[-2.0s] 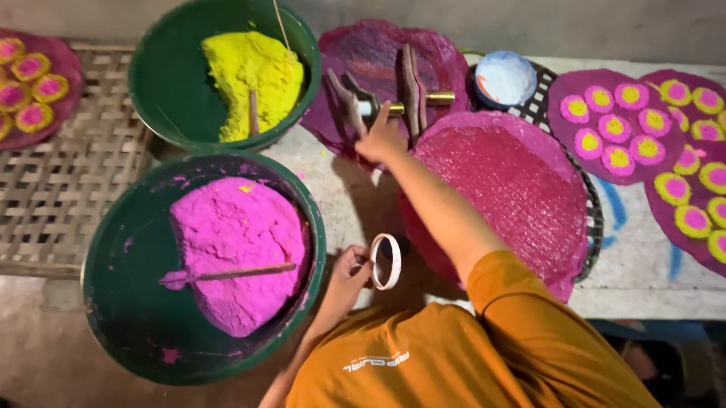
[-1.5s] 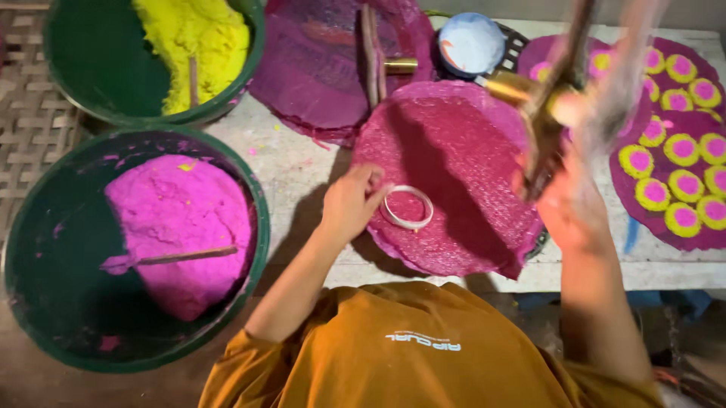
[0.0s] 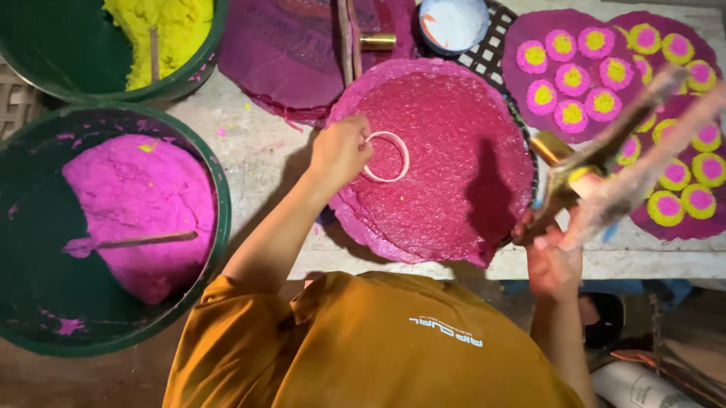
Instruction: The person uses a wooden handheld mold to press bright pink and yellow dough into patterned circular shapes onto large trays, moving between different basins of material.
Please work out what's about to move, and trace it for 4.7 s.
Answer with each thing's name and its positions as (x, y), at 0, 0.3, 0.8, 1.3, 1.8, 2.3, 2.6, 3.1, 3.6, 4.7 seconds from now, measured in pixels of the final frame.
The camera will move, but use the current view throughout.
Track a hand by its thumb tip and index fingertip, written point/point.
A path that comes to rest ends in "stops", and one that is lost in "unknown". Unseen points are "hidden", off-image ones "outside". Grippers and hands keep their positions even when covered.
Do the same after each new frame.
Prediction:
wooden press handle with brass barrel: (571, 173) (379, 190) (365, 132) (377, 124) (362, 142) (473, 120) (508, 126) (420, 134) (386, 103) (489, 95)
wooden plunger with white piston: (607, 198) (417, 166) (387, 100) (394, 98) (378, 118) (512, 115) (547, 126) (447, 113) (399, 76) (516, 85)
thin white plastic ring: (385, 156) (371, 157) (371, 157) (371, 157) (371, 157) (369, 156) (391, 113) stops
left hand: (371, 148)/(367, 142) (296, 84)/(364, 71) (271, 46)/(295, 59) (290, 52)/(311, 64) (275, 52)/(296, 70) (373, 189)/(354, 115) (394, 144)/(373, 70) (378, 45)/(398, 40) (322, 24)/(330, 44) (404, 128)/(368, 73)
right hand: (541, 242)/(566, 196) (470, 197)/(425, 209) (434, 114)/(446, 169) (427, 113)/(445, 154) (415, 132)/(429, 172) (552, 152)/(488, 167) (577, 166)/(505, 176) (482, 129)/(459, 167) (426, 87)/(443, 131) (544, 117)/(506, 149)

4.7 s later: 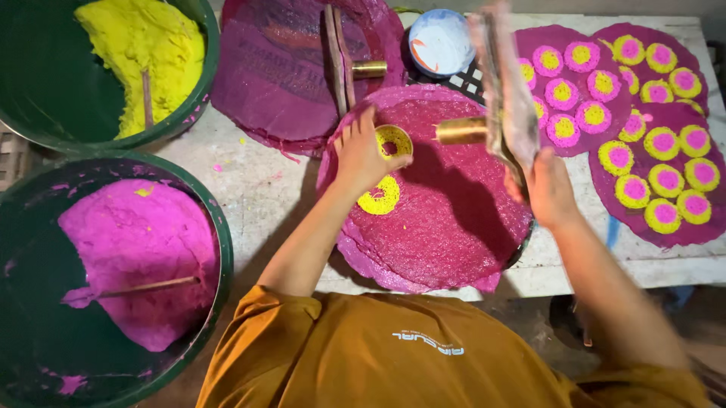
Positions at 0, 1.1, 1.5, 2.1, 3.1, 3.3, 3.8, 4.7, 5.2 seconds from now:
wooden press handle with brass barrel: (490, 130) (391, 347) (219, 380) outside outside outside (29, 246) (116, 225) (103, 212)
wooden plunger with white piston: (517, 122) (440, 369) (286, 393) outside outside outside (41, 176) (158, 163) (128, 146)
thin white plastic ring: (390, 147) (440, 133) stops
flat wooden spatula for yellow dough: (146, 100) (146, 100) (146, 100) (146, 100) (116, 113) (108, 112) (98, 191) (163, 214) (187, 205)
left hand: (407, 159)/(370, 108) (416, 367)/(432, 335) (221, 345)/(236, 323) (47, 260)/(43, 239) outside outside (66, 236)/(16, 190) (157, 232)/(139, 191) (135, 217)/(114, 174)
right hand: (546, 150)/(509, 178) (482, 370)/(467, 304) (311, 393)/(329, 357) (83, 63)/(73, 31) (154, 106)/(156, 106) (123, 108)/(119, 110) (115, 186)/(109, 177) (98, 252)/(92, 232) (119, 237)/(111, 220)

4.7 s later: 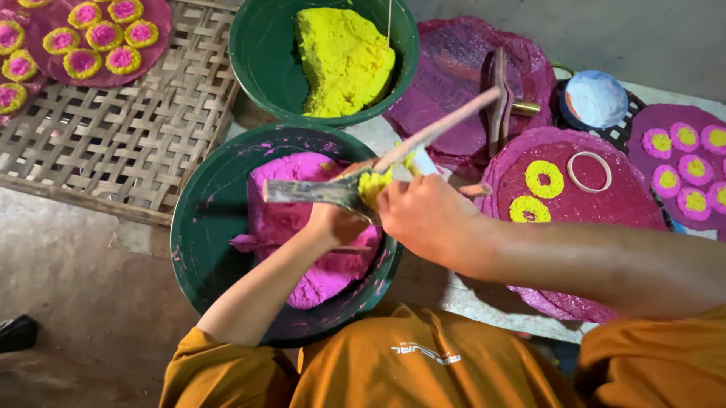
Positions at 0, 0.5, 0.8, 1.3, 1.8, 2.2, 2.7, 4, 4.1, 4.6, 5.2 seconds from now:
wooden press handle with brass barrel: (357, 190) (350, 178) (305, 147) (302, 127) (262, 93) (392, 173) (467, 278) (693, 233) (689, 234) (684, 231) (573, 202)
wooden plunger with white piston: (408, 147) (389, 130) (342, 87) (319, 44) (273, 29) (485, 104) (525, 311) outside outside outside (610, 173)
thin white plastic ring: (589, 171) (589, 171) (589, 171) (589, 171) (589, 171) (589, 171) (589, 171) (589, 171) (589, 171) (523, 200) (539, 201)
round tray lined with pink mesh: (573, 215) (573, 215) (573, 215) (573, 215) (573, 215) (573, 215) (573, 215) (553, 235) (581, 233) (591, 220) (591, 220)
flat wooden spatula for yellow dough: (431, 187) (435, 184) (409, 159) (388, 154) (390, 146) (340, 86) stops
left hand: (386, 203)/(384, 167) (374, 188)/(368, 150) (344, 148)/(325, 113) (338, 131)/(301, 74) (293, 103)/(284, 84) (409, 215)/(431, 182) (479, 302)/(480, 269) (479, 251)/(462, 232) (499, 257)/(471, 223) (531, 233)/(539, 219) (508, 110)/(533, 120)
right hand: (398, 204)/(395, 188) (406, 197)/(405, 183) (470, 190)/(453, 169) (409, 184)/(398, 155) (405, 177)/(388, 150) (523, 107)/(472, 46) (517, 316)/(523, 309) (699, 309)/(669, 266) (698, 304)/(664, 261) (694, 303)/(668, 266) (640, 194)/(615, 241)

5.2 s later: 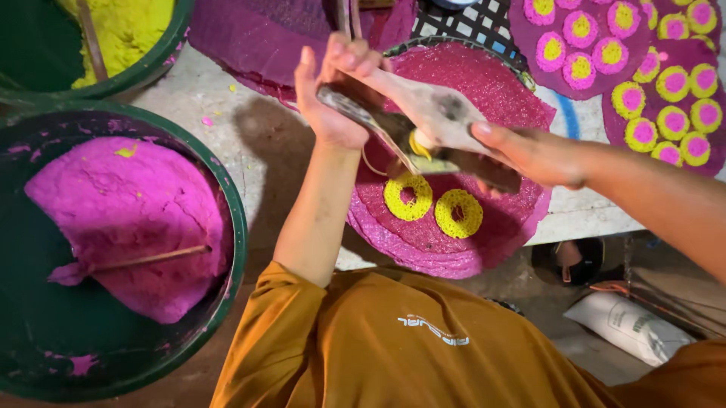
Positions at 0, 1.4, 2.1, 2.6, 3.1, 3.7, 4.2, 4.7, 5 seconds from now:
wooden press handle with brass barrel: (411, 153) (460, 138) (547, 144) (430, 113) (413, 101) (414, 108) (544, 130) (601, 218) (489, 230)
wooden plunger with white piston: (442, 111) (499, 116) (591, 151) (455, 78) (429, 74) (424, 86) (575, 129) (630, 225) (498, 270)
thin white plastic ring: (383, 153) (383, 153) (410, 105) (406, 110) (402, 115) (402, 115) (407, 116) (457, 102) (450, 109)
left hand: (302, 50)/(335, 59) (381, 120)/(381, 86) (407, 133)/(411, 61) (370, 1)/(382, 17) (346, 28)/(352, 44) (351, 26)/(357, 45) (418, 145)/(391, 80) (475, 139)/(478, 51) (480, 288)/(506, 267)
right hand: (480, 128)/(472, 180) (534, 143)/(510, 179) (612, 187)/(537, 186) (488, 97)/(477, 143) (455, 84)/(474, 122) (456, 97)/(467, 125) (596, 175)/(535, 182) (624, 273)/(574, 249) (519, 318)/(539, 272)

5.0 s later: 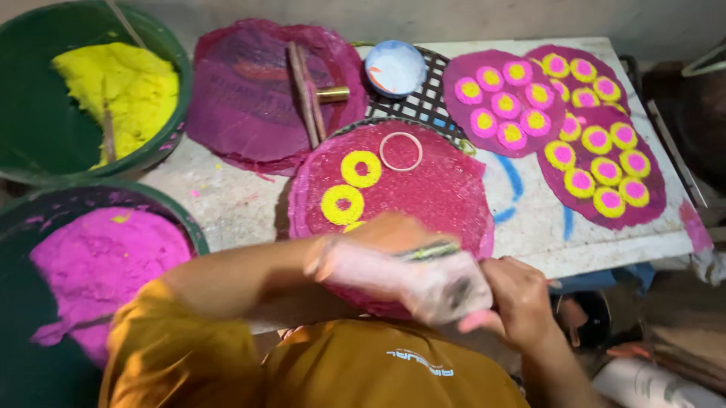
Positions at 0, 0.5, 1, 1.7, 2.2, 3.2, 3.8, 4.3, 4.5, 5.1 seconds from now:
wooden press handle with brass barrel: (429, 252) (251, 407) outside outside outside (101, 214) (104, 216) (48, 183) (29, 171) (61, 180)
wooden plunger with white piston: (445, 289) outside (82, 258) outside outside (125, 153) (135, 153) (43, 102) (15, 96) (126, 119)
flat wooden spatula for yellow dough: (108, 130) (108, 130) (108, 130) (122, 132) (131, 133) (176, 182) (186, 193) (127, 182) (171, 196) (213, 105)
left hand: (423, 304)/(445, 283) outside/(258, 378) outside/(38, 334) outside outside (136, 222)/(120, 184) (138, 223)/(112, 178) (79, 174)/(34, 142) (75, 172)/(26, 132) (89, 198)/(99, 184)
right hand: (465, 331)/(483, 287) outside/(301, 380) (117, 206)/(103, 202) (117, 68)/(146, 69) (149, 131)/(130, 136) (133, 218)/(130, 204) (123, 238)/(119, 221) (120, 213)/(75, 172) (182, 225)/(166, 199) (220, 135)/(192, 102)

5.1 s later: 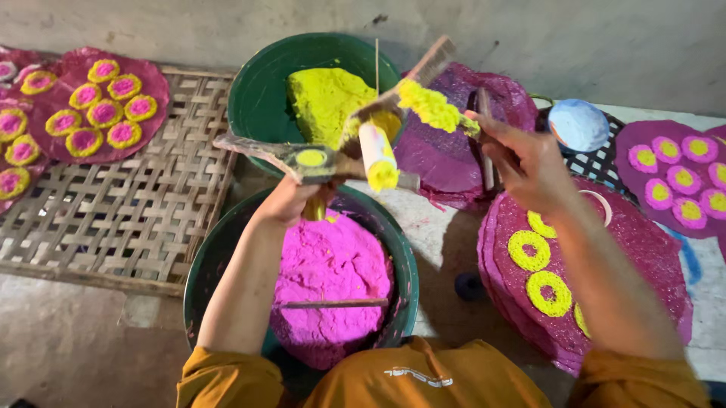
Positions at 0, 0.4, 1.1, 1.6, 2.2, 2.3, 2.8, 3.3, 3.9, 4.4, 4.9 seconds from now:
wooden press handle with brass barrel: (312, 164) (325, 163) (334, 164) (273, 138) (395, 226) (415, 240) (505, 281) outside (696, 240) (573, 261) (539, 201)
wooden plunger with white piston: (374, 122) (378, 104) (386, 106) (280, 89) (513, 183) (514, 244) (558, 284) outside outside (612, 243) (558, 183)
thin white plastic ring: (590, 211) (590, 211) (590, 211) (590, 211) (590, 211) (590, 211) (590, 211) (590, 211) (534, 209) (529, 214) (529, 214)
round tray lined with pink mesh: (584, 272) (584, 272) (584, 272) (584, 272) (584, 272) (584, 272) (584, 272) (538, 247) (578, 250) stops
flat wooden spatula for yellow dough: (459, 120) (442, 123) (448, 149) (391, 174) (310, 136) stops
left hand: (328, 183)/(335, 173) (343, 190)/(350, 165) (349, 194)/(362, 169) (301, 157)/(296, 143) (419, 256)/(426, 222) (428, 262)/(426, 243) (515, 312)/(534, 273) (482, 175)/(485, 177) (513, 241)/(531, 212) (516, 176)/(555, 158) (465, 136)/(481, 143)
right hand: (486, 147)/(473, 116) (470, 144)/(455, 118) (467, 178)/(449, 156) (417, 191)/(409, 173) (524, 200)/(550, 103) (503, 263)/(493, 227) (574, 334)/(573, 240) (724, 360)/(712, 311) outside/(678, 271) (651, 268)/(587, 286) (586, 198)/(591, 236)

